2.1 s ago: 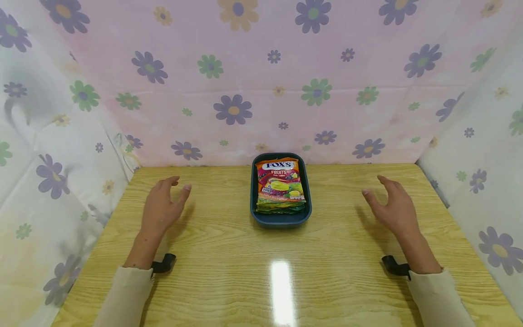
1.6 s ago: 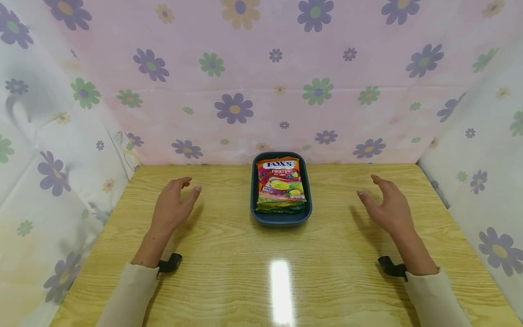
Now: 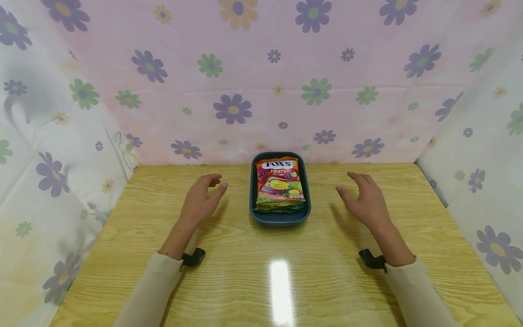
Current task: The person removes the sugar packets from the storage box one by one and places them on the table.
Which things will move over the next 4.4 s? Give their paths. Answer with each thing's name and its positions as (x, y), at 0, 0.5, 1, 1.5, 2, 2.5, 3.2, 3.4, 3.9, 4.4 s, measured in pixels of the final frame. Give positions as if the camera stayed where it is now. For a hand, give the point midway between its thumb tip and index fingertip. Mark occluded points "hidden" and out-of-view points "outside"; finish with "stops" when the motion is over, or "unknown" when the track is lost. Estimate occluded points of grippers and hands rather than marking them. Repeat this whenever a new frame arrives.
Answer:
left hand: (219, 180) (227, 179) (235, 178) (240, 175) (244, 174) stops
right hand: (338, 180) (328, 176) (320, 172) (311, 170) (302, 168) (291, 168) (285, 172) stops

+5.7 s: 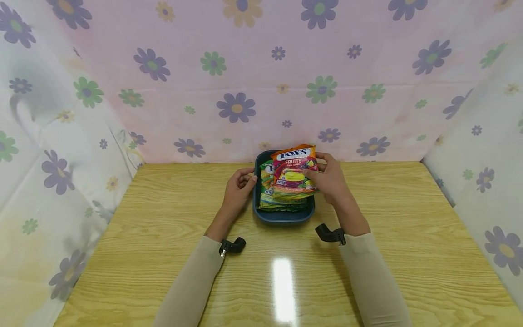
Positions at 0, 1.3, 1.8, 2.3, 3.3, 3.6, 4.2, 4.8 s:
red Fox's Fruits candy packet: (294, 169) (327, 168) (335, 170) (335, 174) (334, 178) stops
right hand: (304, 161) (339, 158) (346, 160) (345, 165) (343, 170) (343, 171) (348, 163) (338, 155)

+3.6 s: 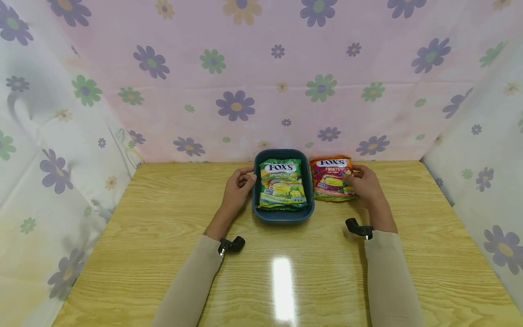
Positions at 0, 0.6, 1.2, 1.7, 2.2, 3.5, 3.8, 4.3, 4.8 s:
right hand: (342, 170) (347, 162) (337, 154) (321, 156) (305, 161) (284, 172) (281, 173) (284, 175) (285, 176)

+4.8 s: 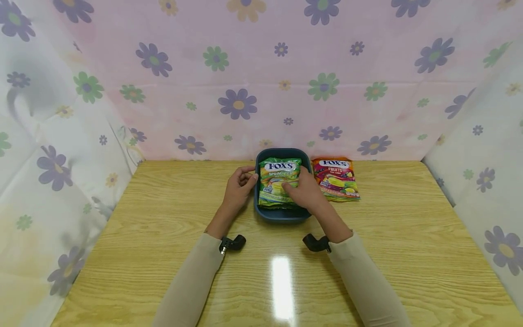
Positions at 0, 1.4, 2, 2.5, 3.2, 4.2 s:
green Fox's Spring Tea candy packet: (281, 181) (284, 174) (299, 167) (318, 162) (341, 160) (365, 163)
right hand: (287, 175) (293, 169) (309, 162) (328, 156) (351, 154) (376, 158)

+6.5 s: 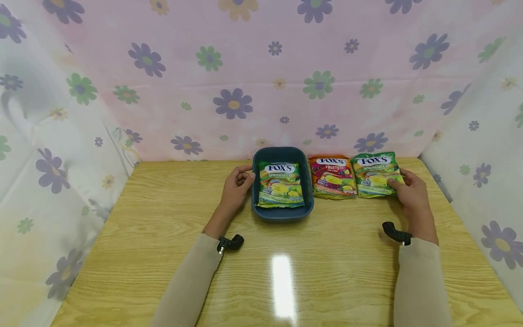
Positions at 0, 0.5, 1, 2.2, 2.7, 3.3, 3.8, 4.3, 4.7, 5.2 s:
right hand: (388, 172) (391, 174) (391, 166) (343, 157) (318, 166) (294, 178) (286, 184) (280, 182) stops

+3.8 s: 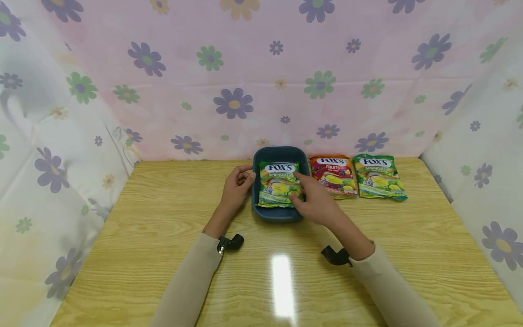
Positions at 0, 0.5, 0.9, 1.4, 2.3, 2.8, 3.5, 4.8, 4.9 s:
green Fox's Spring Tea candy packet: (280, 184) (280, 184) (280, 184) (279, 185) (281, 185) (280, 182) (282, 182) (297, 185) (301, 186)
right hand: (286, 184) (280, 182) (280, 182) (280, 183) (283, 180) (285, 179) (289, 178) (308, 181) (311, 182)

